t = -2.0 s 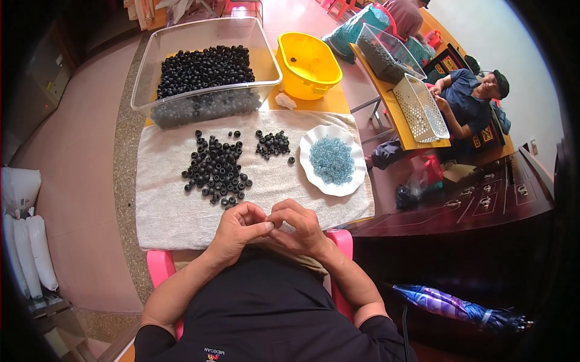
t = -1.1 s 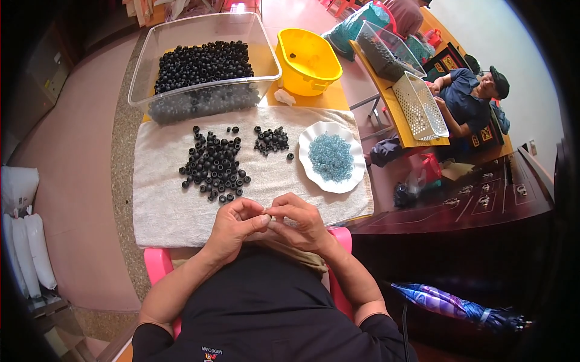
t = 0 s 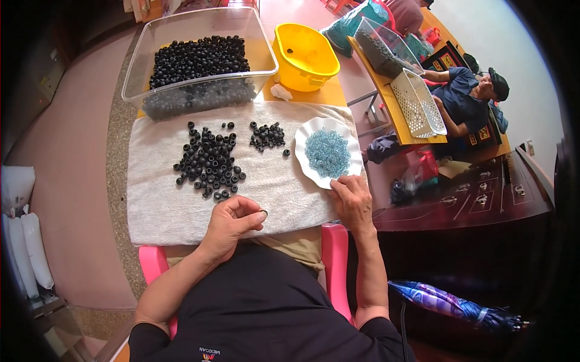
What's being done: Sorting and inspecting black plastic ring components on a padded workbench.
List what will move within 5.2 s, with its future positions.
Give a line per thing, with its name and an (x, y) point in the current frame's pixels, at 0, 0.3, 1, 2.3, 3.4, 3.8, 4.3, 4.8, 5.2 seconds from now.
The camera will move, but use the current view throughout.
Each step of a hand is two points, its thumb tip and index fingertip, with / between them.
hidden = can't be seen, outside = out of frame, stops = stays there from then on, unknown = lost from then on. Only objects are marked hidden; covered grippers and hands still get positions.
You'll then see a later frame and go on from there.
black plastic ring: (264, 214) (264, 214) (270, 216) (271, 217) (272, 220) (274, 223) (267, 216) stops
left hand: (261, 215)/(256, 210) (261, 216)/(257, 211) (265, 219)/(264, 212) (270, 221)/(271, 216) (268, 220)/(270, 216) (270, 224)/(271, 221) (265, 217)/(263, 215) (263, 213)/(264, 209) (265, 214)/(265, 208)
right hand: (333, 191)/(334, 183) (333, 193)/(332, 187) (274, 214)/(272, 213) (274, 215)/(271, 216) (277, 217)/(274, 219) (276, 222)/(275, 222) (266, 227)/(266, 212) (282, 190)/(283, 179) (271, 164)/(270, 155)

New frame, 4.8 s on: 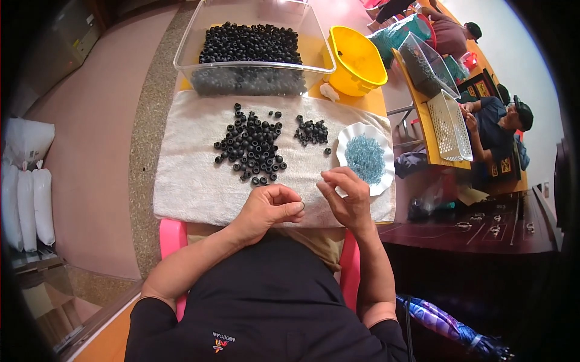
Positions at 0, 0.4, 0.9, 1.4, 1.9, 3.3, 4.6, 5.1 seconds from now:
right hand: (319, 186)/(323, 176) (311, 159)/(311, 150) (307, 147)/(309, 142) (306, 155)/(309, 153) (310, 160)/(302, 153) (306, 201)/(301, 197) (301, 200)/(299, 197) (302, 198)/(300, 193)

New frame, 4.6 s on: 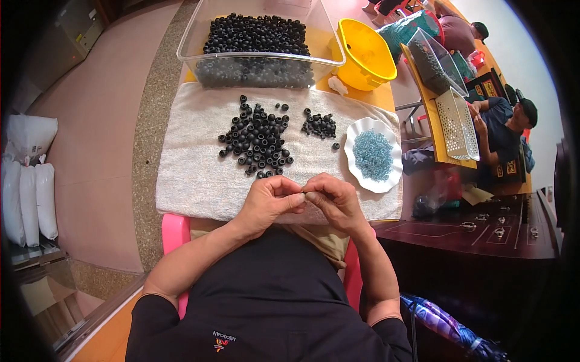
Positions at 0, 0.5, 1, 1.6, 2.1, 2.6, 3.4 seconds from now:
right hand: (307, 196)/(305, 192) (308, 194)/(306, 189) (309, 202)/(310, 188) (304, 207)/(307, 195) (304, 205)/(310, 192) (304, 209)/(305, 200) (310, 202)/(309, 197)

